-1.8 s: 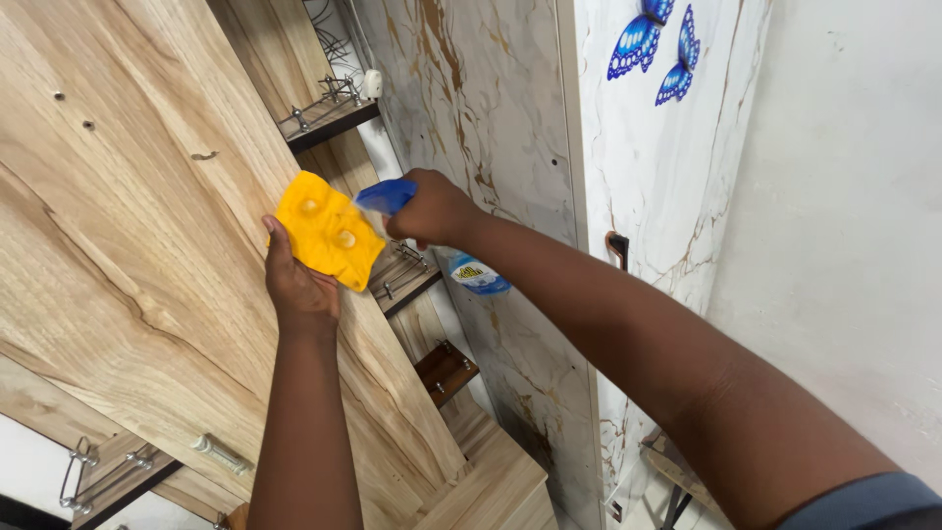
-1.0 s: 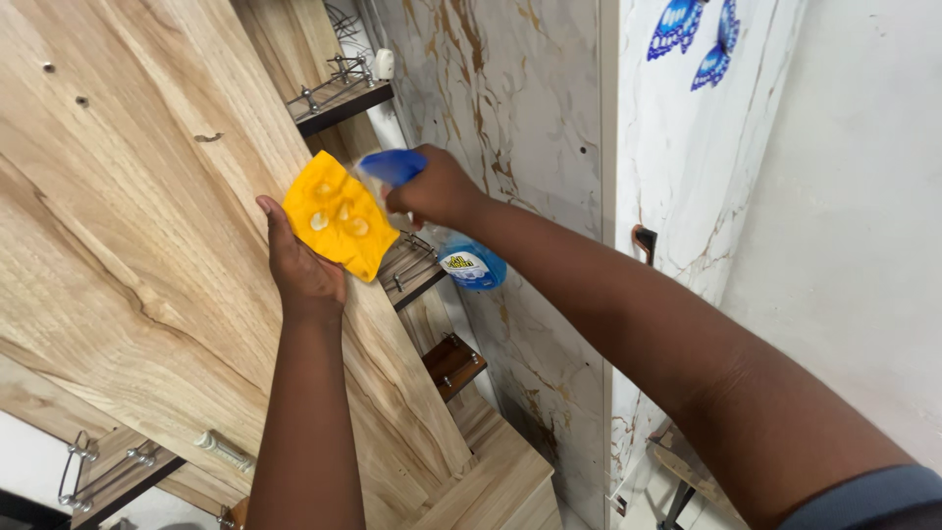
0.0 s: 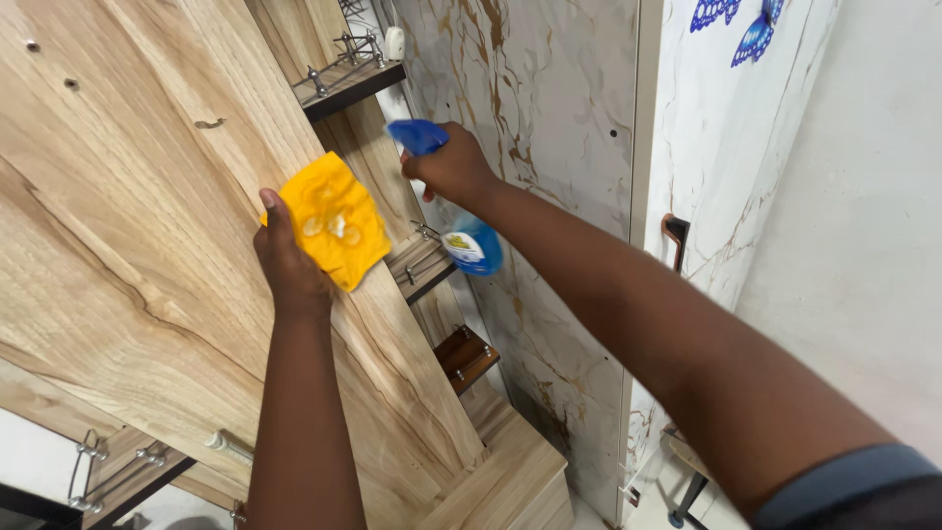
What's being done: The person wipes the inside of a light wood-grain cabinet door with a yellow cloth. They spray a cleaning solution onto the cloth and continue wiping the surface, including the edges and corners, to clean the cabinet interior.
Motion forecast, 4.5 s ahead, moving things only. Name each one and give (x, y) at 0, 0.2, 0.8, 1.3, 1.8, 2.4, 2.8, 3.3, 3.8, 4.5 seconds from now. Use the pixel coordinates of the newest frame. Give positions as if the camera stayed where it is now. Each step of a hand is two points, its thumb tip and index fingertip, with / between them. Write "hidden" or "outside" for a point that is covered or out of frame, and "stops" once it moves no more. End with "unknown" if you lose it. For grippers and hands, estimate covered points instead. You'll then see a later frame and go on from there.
yellow cloth: (331, 221) (324, 221) (321, 225) (323, 223) (330, 223) (334, 235) (309, 259) (337, 250) (302, 251) (305, 249)
blue spray bottle: (450, 206) (425, 187) (384, 211) (383, 206) (372, 209) stops
left hand: (261, 196)/(307, 183) (264, 200)/(305, 190) (264, 205)/(304, 194) (264, 206)/(304, 193) (272, 205)/(308, 196) (264, 203)/(300, 196) (238, 217)/(291, 208) (174, 304)/(129, 271) (164, 346)/(93, 302) (198, 363)/(101, 343)
right hand: (407, 171)/(410, 163) (389, 135)/(396, 134) (353, 180)/(353, 166) (373, 214)/(384, 192) (356, 183)/(357, 179) (353, 182)/(338, 196) (352, 197)/(312, 221) (352, 212)/(333, 225) (255, 305)/(268, 272) (252, 351)/(269, 260)

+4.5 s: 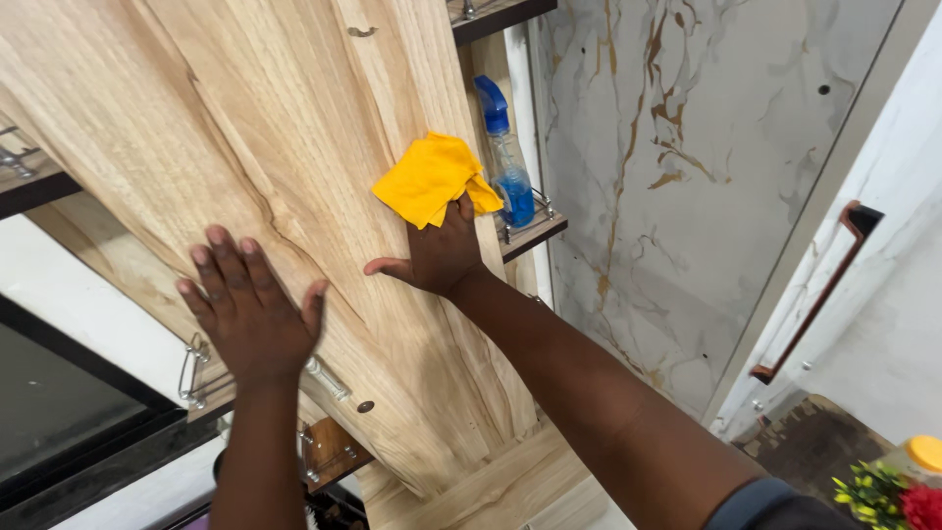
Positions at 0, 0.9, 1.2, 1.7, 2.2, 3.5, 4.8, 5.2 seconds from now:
yellow cloth: (433, 180) (425, 191) (399, 205) (439, 164) (316, 221) (162, 267) (176, 236) (203, 258)
left hand: (319, 277)/(241, 239) (338, 282)/(247, 248) (339, 281)/(253, 250) (338, 279)/(254, 247) (328, 280)/(246, 244) (272, 278)/(242, 275) (269, 283)/(235, 290) (278, 284)/(232, 286)
right hand: (367, 276)/(396, 185) (349, 263)/(390, 196) (364, 289)/(373, 219) (360, 217)/(408, 161) (320, 312)/(311, 239) (205, 380)/(154, 287) (202, 338)/(165, 232) (215, 348)/(200, 256)

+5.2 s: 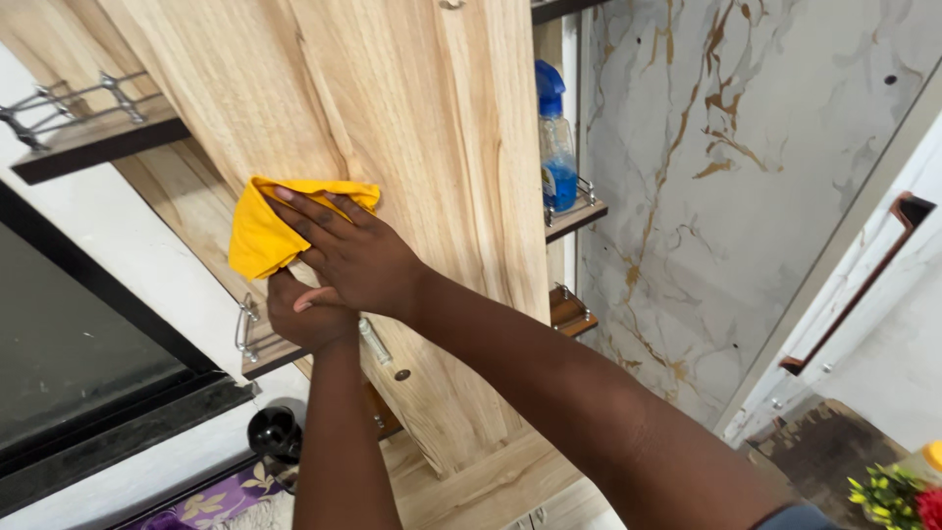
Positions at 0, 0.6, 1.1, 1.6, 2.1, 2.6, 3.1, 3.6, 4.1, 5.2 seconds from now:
yellow cloth: (280, 216) (442, 151) (504, 122) (513, 144) (473, 159) (437, 173) (364, 200) (300, 252) (269, 262) (413, 196)
left hand: (335, 251)/(292, 251) (307, 252)/(288, 266) (308, 253)/(285, 261) (310, 250)/(294, 272) (310, 249)/(290, 264) (314, 249)/(286, 267) (303, 256)/(289, 263) (311, 256)/(308, 244) (335, 255)/(297, 244) (275, 277)/(294, 280)
right hand: (286, 303)/(275, 215) (397, 238)/(439, 152) (436, 212)/(496, 142) (436, 232)/(496, 161) (407, 254)/(460, 168) (381, 276)/(420, 177) (352, 314)/(353, 215) (317, 348)/(318, 263) (306, 359)/(284, 272) (389, 280)/(422, 196)

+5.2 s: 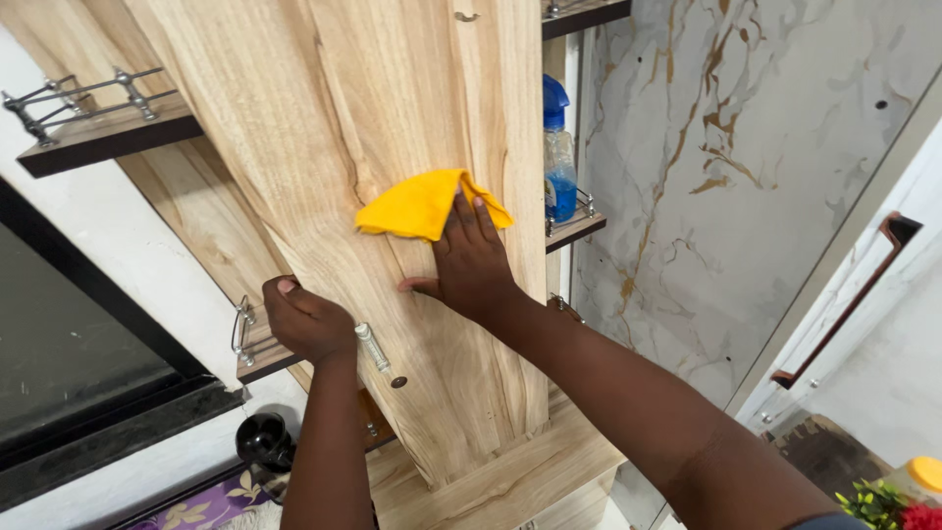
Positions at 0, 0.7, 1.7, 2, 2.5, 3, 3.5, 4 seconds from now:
yellow cloth: (424, 205) (324, 282) (475, 211) (494, 187) (523, 182) (533, 186) (343, 271) (317, 278)
left hand: (282, 282)/(300, 285) (311, 282)/(311, 284) (283, 282)/(299, 288) (282, 280)/(300, 287) (285, 281)/(301, 287) (283, 281)/(301, 288) (284, 277)/(304, 283) (300, 284)/(283, 276)
right hand: (397, 287)/(432, 204) (338, 355)/(338, 276) (452, 291)/(477, 211) (460, 273)/(490, 198) (464, 267)/(514, 199) (434, 253)/(511, 190) (367, 343)/(376, 294) (352, 316)/(337, 283)

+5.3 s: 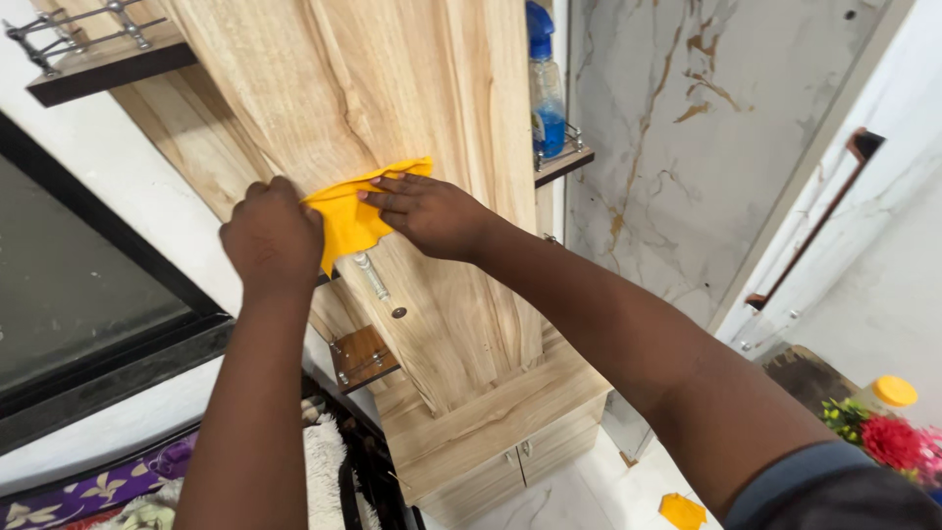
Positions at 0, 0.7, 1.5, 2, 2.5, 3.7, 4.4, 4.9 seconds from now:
yellow cloth: (353, 211) (353, 199) (340, 202) (337, 210) (336, 216) (374, 198) (396, 192) (420, 189)
left hand: (306, 209)/(289, 205) (333, 214)/(312, 211) (332, 198)/(296, 199) (329, 206)/(298, 208) (320, 204)/(299, 216) (356, 192)/(345, 202) (374, 183)/(366, 198) (399, 180)/(394, 193)
right hand: (395, 225)/(387, 216) (402, 184)/(396, 172) (347, 199)/(369, 170) (348, 214)/(377, 181) (316, 222)/(377, 188) (383, 190)/(400, 185) (401, 185)/(420, 188) (420, 184)/(444, 184)

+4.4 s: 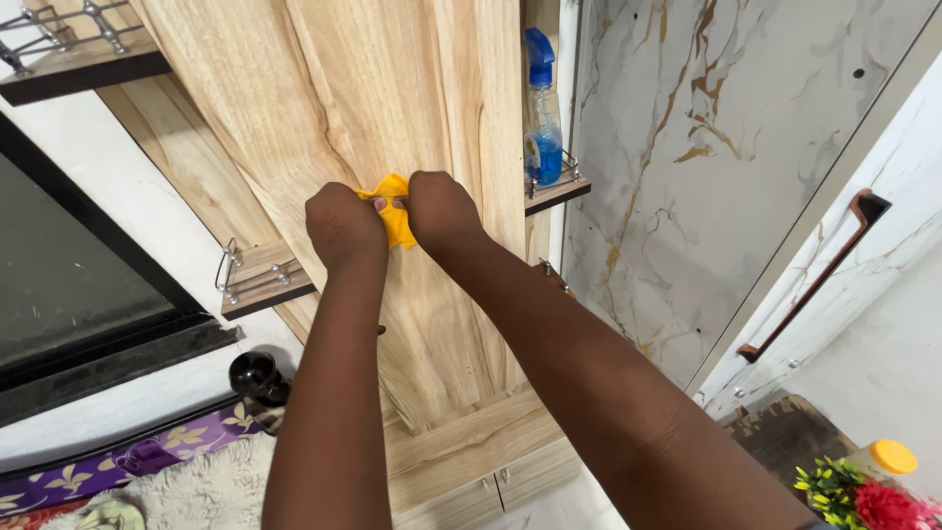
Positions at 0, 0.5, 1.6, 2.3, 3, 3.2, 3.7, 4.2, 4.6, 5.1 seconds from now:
yellow cloth: (390, 208) (414, 207) (475, 182) (519, 180) (523, 184) (514, 181) (493, 190) (461, 198) (438, 209) (408, 218)
left hand: (369, 198)/(360, 211) (394, 196)/(388, 210) (456, 168)/(443, 186) (503, 165)/(497, 179) (512, 172)/(511, 182) (515, 176)/(502, 185) (484, 191)/(477, 195) (457, 195)/(444, 208) (427, 204)/(421, 219) (399, 210)/(387, 223)
right hand: (396, 201)/(415, 205) (415, 202)/(440, 203) (478, 175)/(500, 175) (513, 175)/(541, 187) (514, 182)/(527, 201) (511, 183)/(526, 194) (492, 193)/(510, 195) (466, 199)/(482, 195) (444, 209)/(458, 203) (414, 214)/(428, 210)

